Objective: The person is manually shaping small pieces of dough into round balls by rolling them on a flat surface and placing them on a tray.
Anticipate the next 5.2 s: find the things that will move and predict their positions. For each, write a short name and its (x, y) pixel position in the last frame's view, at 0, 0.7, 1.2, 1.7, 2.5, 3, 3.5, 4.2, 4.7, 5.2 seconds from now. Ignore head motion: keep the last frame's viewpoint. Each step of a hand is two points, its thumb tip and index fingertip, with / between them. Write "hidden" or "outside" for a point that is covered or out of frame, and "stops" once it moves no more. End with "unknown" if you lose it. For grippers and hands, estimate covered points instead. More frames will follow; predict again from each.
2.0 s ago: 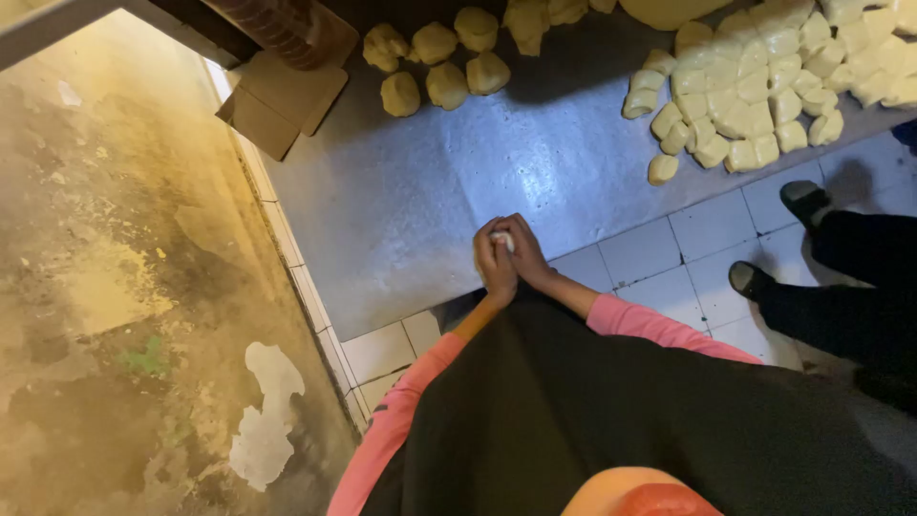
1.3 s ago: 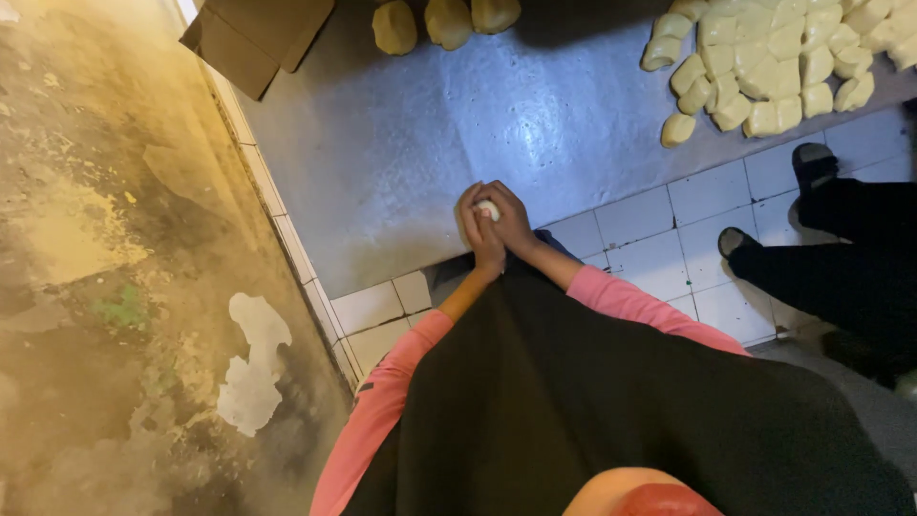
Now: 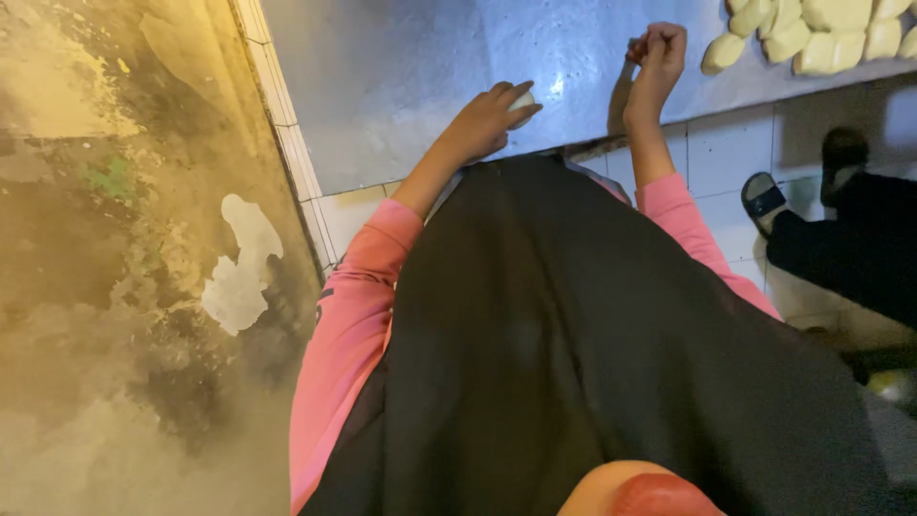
small dough piece: hidden outside outside (608, 5) (458, 107) (470, 108) (483, 109) (469, 91) (542, 63) (496, 118)
right hand: (656, 31)/(652, 32) outside (546, 10)/outside (626, 25)/outside (449, 72)/(447, 76) (547, 57)/(544, 49) (478, 109)/(481, 102) (470, 92)/(470, 84) (539, 66)/(542, 55) (490, 123)/(489, 109)

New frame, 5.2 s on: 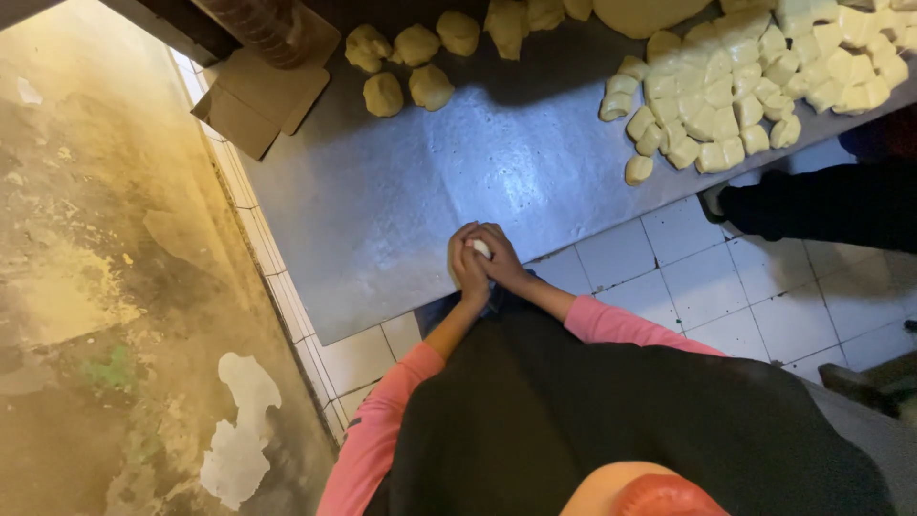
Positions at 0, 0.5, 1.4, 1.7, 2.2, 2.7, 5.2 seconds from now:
small dough piece: (480, 248) (479, 196) (475, 212) (500, 241) (476, 231) (485, 216) hidden
small dough piece: (431, 87) (431, 87) (431, 87) (431, 87) (431, 87) (431, 87) (553, 149)
left hand: (467, 240)/(474, 225) (465, 182)/(477, 169) (458, 207)/(466, 191) (493, 234)/(491, 219) (463, 228)/(470, 214) (472, 207)/(479, 196) unknown
right hand: (474, 248)/(470, 238) (469, 185)/(474, 180) (463, 205)/(469, 199) (487, 242)/(489, 233) (463, 226)/(470, 221) (471, 207)/(479, 205) (556, 151)/(558, 135)

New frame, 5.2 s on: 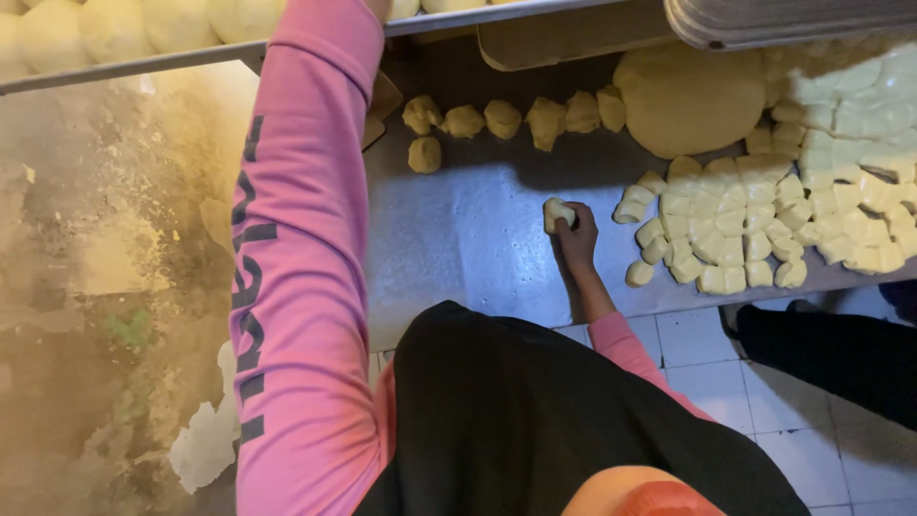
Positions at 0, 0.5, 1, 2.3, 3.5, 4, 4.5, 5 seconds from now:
small dough piece: (559, 215) (563, 202) (525, 243) (550, 207) (544, 266) (522, 251) (523, 258) (525, 265)
right hand: (561, 217)/(564, 204) (562, 209)/(575, 181) (505, 263)/(505, 229) (512, 235)/(515, 233) (522, 305)/(524, 294) (497, 264)/(500, 260) (547, 285)/(550, 273) (493, 299)/(493, 291)

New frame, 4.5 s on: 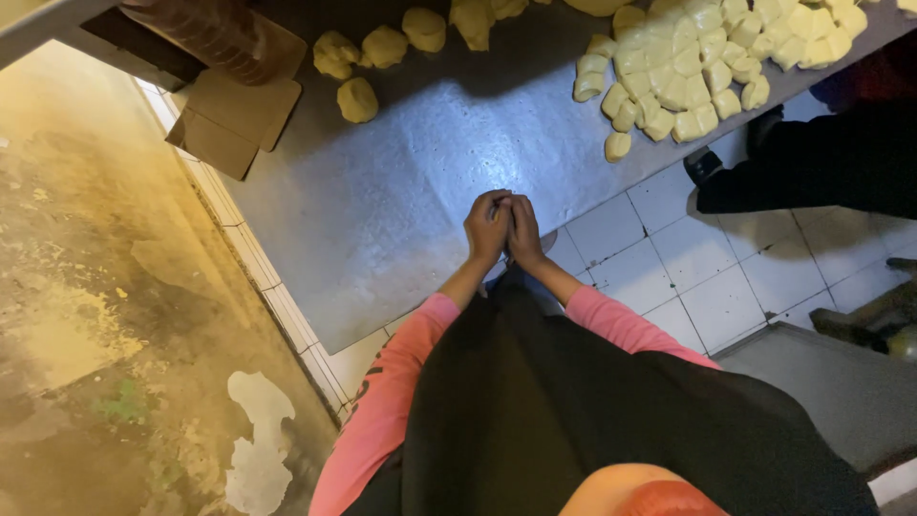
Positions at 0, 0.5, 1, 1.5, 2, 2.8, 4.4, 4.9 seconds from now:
small dough piece: (459, 227) (460, 245) (457, 183) (468, 225) (439, 209) (440, 241) outside hidden
left hand: (504, 202)/(505, 193) (446, 238)/(449, 218) (435, 167)/(446, 158) (459, 215)/(464, 202) (424, 210)/(429, 189) (424, 245)/(429, 222) outside unknown
right hand: (504, 210)/(503, 197) (452, 242)/(450, 234) (448, 173)/(445, 167) (462, 217)/(462, 212) (427, 208)/(431, 197) (428, 238)/(431, 225) (809, 69)/(823, 54) (821, 92)/(845, 77)

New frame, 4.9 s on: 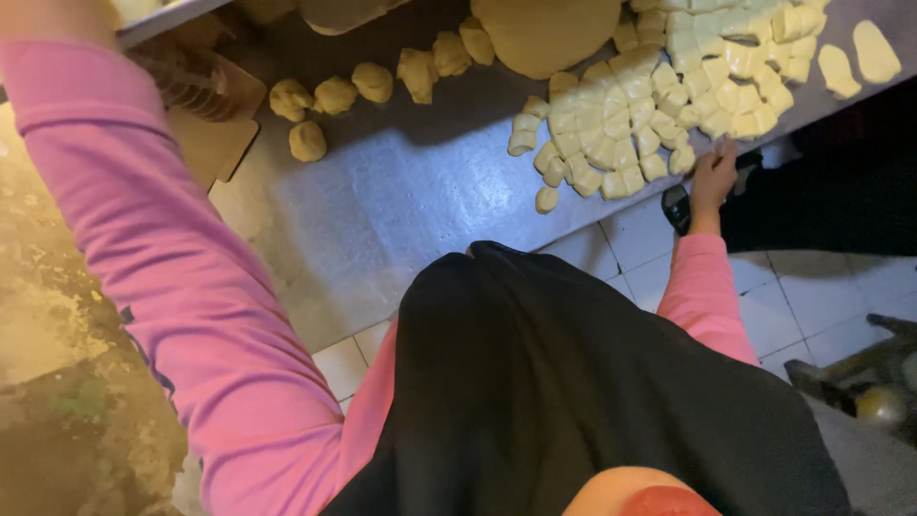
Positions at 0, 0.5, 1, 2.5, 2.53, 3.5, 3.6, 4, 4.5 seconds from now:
small dough piece: (417, 73) (417, 73) (417, 73) (385, 122) (385, 123) (415, 246) (404, 247) (392, 265) (382, 263)
right hand: (710, 149)/(728, 134) (687, 146)/(709, 118) (683, 134)/(697, 110) (550, 216)/(542, 204) (548, 216)/(541, 204) (416, 230)/(406, 226) (413, 230)/(404, 224) (390, 250)/(381, 235) (391, 260)/(391, 255)

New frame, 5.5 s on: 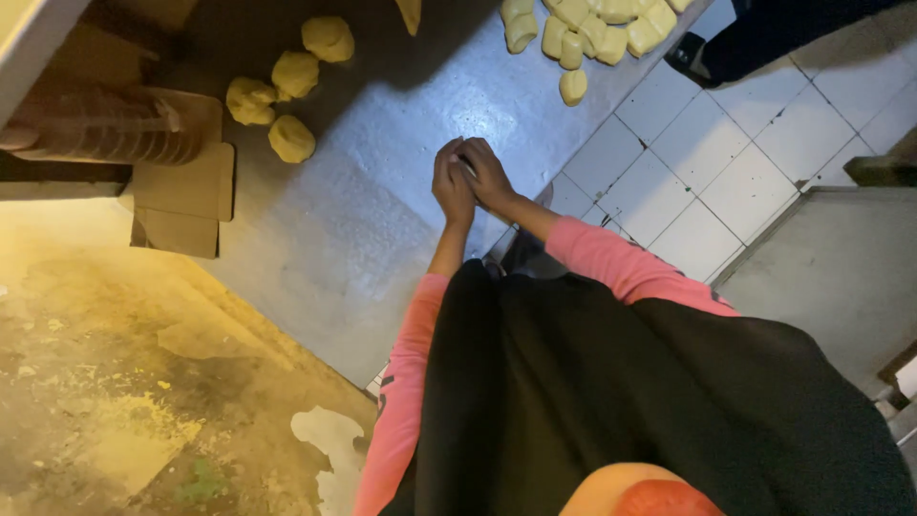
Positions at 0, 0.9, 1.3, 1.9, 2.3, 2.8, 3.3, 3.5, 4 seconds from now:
small dough piece: (467, 169) (438, 172) (466, 231) (439, 216) (479, 196) (439, 229) (433, 184) (442, 216) (452, 165)
left hand: (451, 155)/(459, 141) (412, 156)/(426, 139) (449, 233)/(448, 211) (424, 226)/(420, 205) (468, 188)/(467, 175) (430, 233)/(420, 215) (413, 178)/(413, 161) (438, 218)/(426, 203) (437, 163)/(438, 147)
right hand: (452, 166)/(452, 156) (425, 172)/(427, 168) (456, 234)/(452, 223) (427, 221)/(425, 204) (471, 195)/(468, 185) (423, 234)/(425, 222) (416, 184)/(416, 177) (429, 221)/(430, 209) (438, 166)/(442, 158)

